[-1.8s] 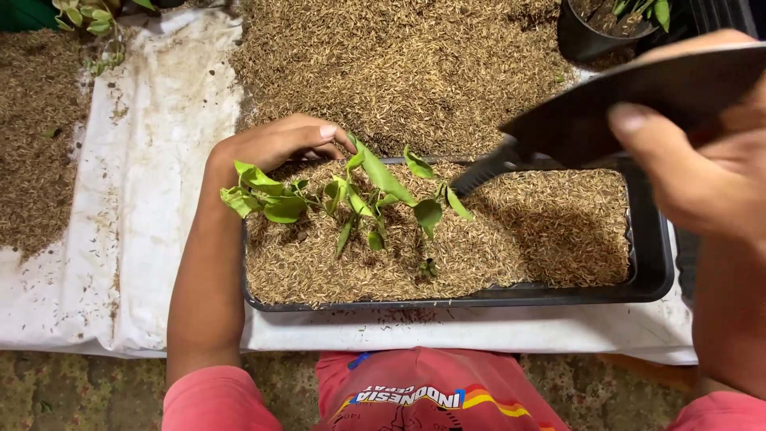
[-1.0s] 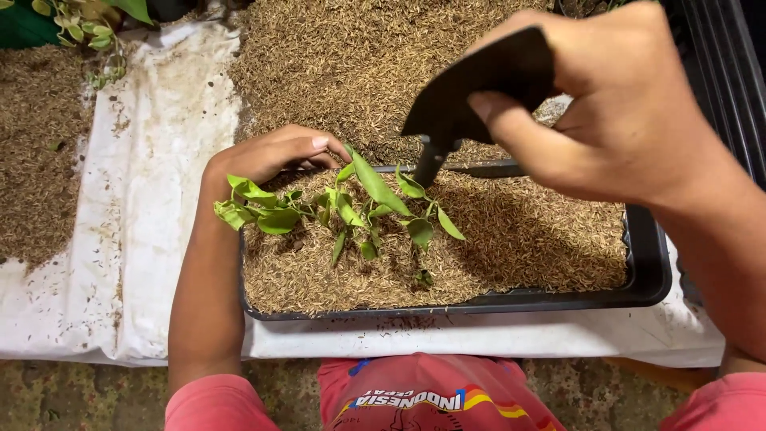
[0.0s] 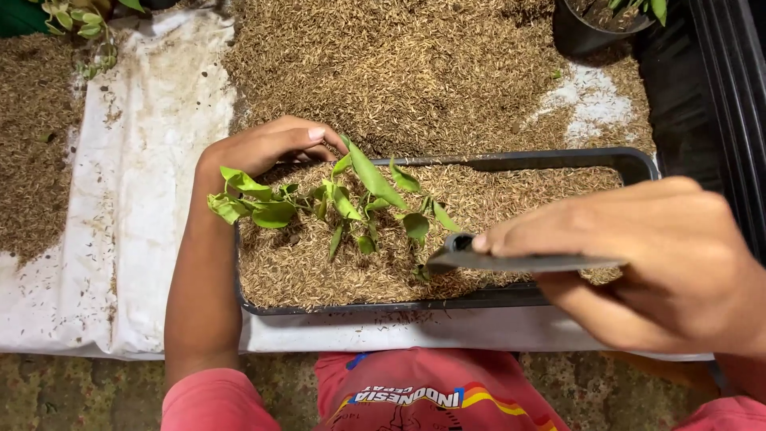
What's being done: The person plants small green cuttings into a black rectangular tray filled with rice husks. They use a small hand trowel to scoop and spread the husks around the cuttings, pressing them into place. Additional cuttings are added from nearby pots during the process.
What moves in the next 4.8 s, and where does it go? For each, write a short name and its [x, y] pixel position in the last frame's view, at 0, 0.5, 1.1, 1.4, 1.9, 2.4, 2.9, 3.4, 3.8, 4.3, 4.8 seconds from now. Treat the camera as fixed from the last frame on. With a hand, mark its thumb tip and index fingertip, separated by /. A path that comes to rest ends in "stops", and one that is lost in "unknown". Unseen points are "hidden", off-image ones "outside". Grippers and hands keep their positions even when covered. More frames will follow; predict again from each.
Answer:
small black hand trowel: [503, 261] [426, 287] [480, 289] [502, 293] [488, 239] [457, 122] [446, 96] [496, 49] [515, 61] [513, 101] [471, 130]
right hand: [537, 263]/[495, 251] [468, 315]/[438, 276] [520, 288]/[494, 276] [535, 295]/[515, 281] [531, 239]/[507, 226] [480, 107]/[480, 95] [445, 109]/[430, 96] [475, 71]/[464, 64] [511, 79]/[506, 69] [503, 119]/[496, 106] [448, 201]/[457, 192]

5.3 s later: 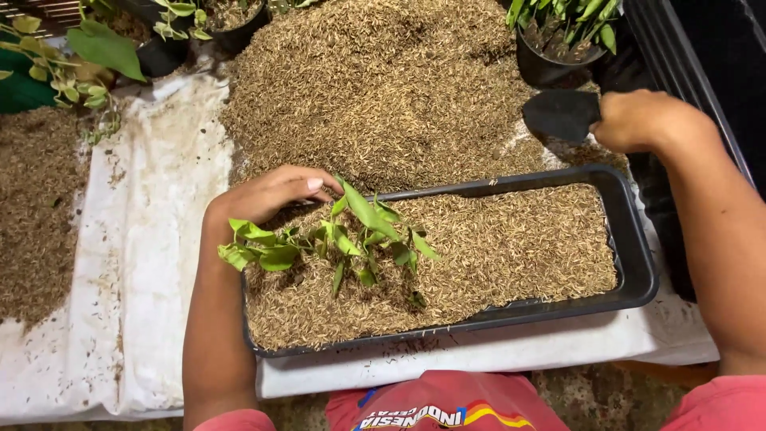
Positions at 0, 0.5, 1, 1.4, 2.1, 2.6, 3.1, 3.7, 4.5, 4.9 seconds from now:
small black hand trowel: [574, 116] [508, 120] [531, 118] [468, 191] [462, 209] [436, 210] [437, 212] [448, 192] [493, 132] [563, 107]
right hand: [595, 126]/[605, 130] [516, 137]/[515, 132] [553, 145]/[549, 120] [505, 213]/[494, 190] [510, 219]/[466, 208] [483, 218]/[443, 208] [486, 221]/[443, 211] [497, 208]/[453, 193] [547, 151]/[513, 119] [588, 135]/[601, 108]

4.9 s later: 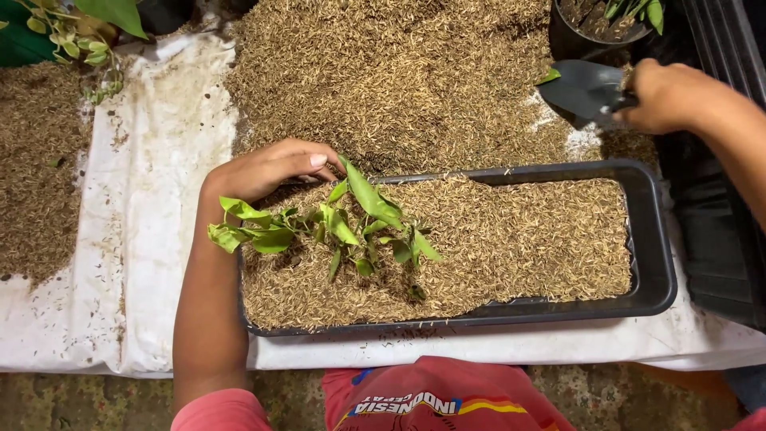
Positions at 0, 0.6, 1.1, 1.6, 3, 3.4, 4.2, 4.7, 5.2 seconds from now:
small black hand trowel: [595, 91] [613, 76] [517, 94] [572, 86] [451, 321] [480, 293] [434, 299] [438, 284] [428, 297]
right hand: [619, 124]/[638, 95] [661, 95]/[669, 64] [531, 109]/[522, 91] [593, 105]/[593, 74] [506, 332]/[519, 334] [546, 314]/[525, 294] [495, 301]/[480, 295] [492, 304]/[476, 288] [484, 315]/[467, 300]

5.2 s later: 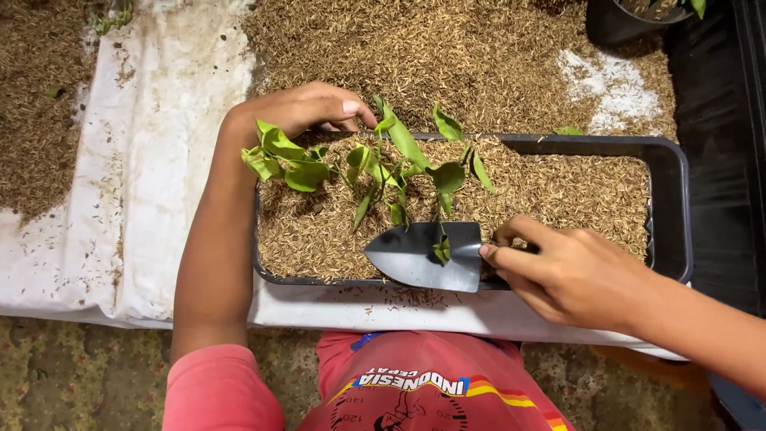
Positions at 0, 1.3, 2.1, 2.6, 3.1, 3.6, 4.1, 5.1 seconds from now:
small black hand trowel: [452, 255] [592, 57] [485, 66] [441, 116] [423, 138] [415, 144] [482, 112] [528, 143]
left hand: [352, 107]/[376, 122] [357, 109]/[381, 127] [351, 105]/[375, 125] [352, 104]/[374, 126] [353, 103]/[376, 126] [339, 81]/[370, 120] [334, 73]/[367, 106] [343, 81]/[368, 111]
right hand: [510, 276]/[493, 260] [638, 64]/[625, 36] [572, 10]/[562, 4] [443, 60]/[458, 75] [413, 84]/[433, 89] [401, 94]/[422, 97] [562, 155]/[504, 112] [602, 168]/[558, 131]

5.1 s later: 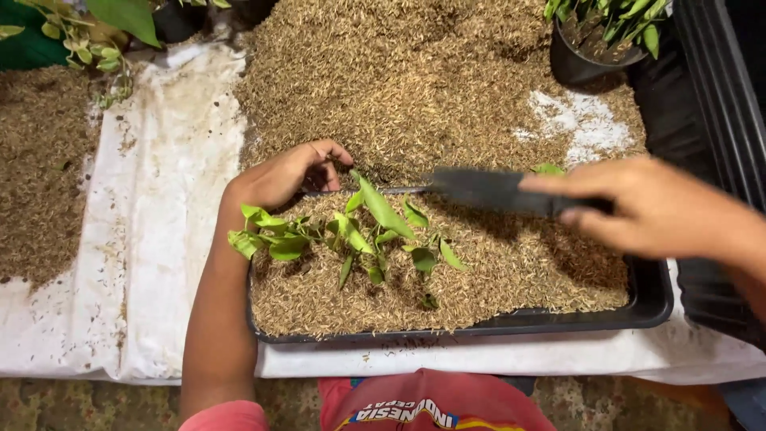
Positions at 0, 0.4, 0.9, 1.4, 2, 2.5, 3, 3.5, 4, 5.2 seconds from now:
small black hand trowel: [503, 192] [573, 109] [550, 102] [565, 206] [539, 265] [500, 307] [477, 306] [466, 297] [447, 295] [520, 241]
left hand: [327, 146]/[353, 168] [324, 145]/[355, 166] [322, 151]/[356, 168] [315, 158]/[353, 174] stops
right hand: [573, 213]/[529, 180] [634, 126]/[591, 102] [593, 132]/[568, 107] [625, 235]/[596, 201] [624, 280]/[568, 255] [571, 322]/[529, 302] [552, 344]/[505, 302] [552, 327]/[490, 298] [541, 311]/[470, 295] [589, 270]/[541, 236]

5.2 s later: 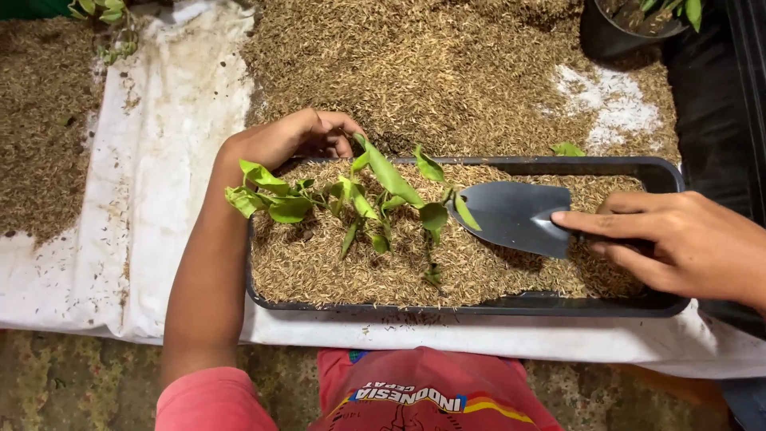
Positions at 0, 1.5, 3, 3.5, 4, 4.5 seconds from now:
small black hand trowel: [533, 218] [518, 84] [497, 278] [464, 269] [436, 285] [468, 262]
right hand: [605, 251]/[556, 213] [575, 55]/[582, 52] [592, 300]/[525, 269] [559, 298]/[485, 271] [511, 304]/[458, 281] [538, 295]/[489, 260]

